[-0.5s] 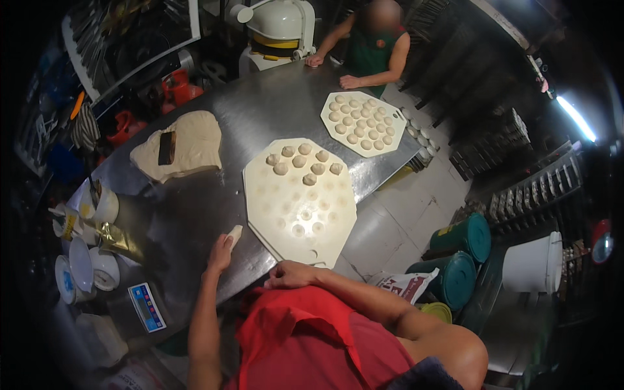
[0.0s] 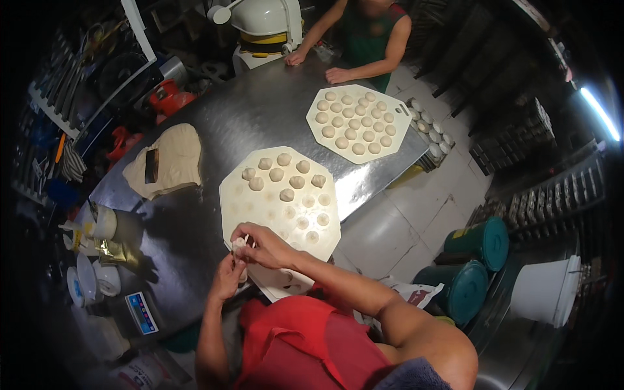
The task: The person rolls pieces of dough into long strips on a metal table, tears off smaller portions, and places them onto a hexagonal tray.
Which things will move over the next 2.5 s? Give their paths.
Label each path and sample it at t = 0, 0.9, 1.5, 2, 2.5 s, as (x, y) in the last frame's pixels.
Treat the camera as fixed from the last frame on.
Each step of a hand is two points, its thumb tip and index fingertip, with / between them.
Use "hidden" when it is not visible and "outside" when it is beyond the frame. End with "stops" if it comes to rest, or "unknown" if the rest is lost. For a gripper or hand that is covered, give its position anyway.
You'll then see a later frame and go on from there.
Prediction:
small dough piece: hidden (258, 226) (263, 191) stops
small dough piece: hidden hidden hidden (225, 241) (236, 210)
left hand: (243, 258)/(247, 257) (243, 243)/(243, 238) (241, 243)/(235, 221) (227, 251)/(228, 249) (247, 238)/(244, 233)
right hand: (238, 249)/(234, 235) (258, 228)/(254, 220) (262, 200)/(269, 190) (208, 245)/(231, 241) (233, 218)/(237, 209)

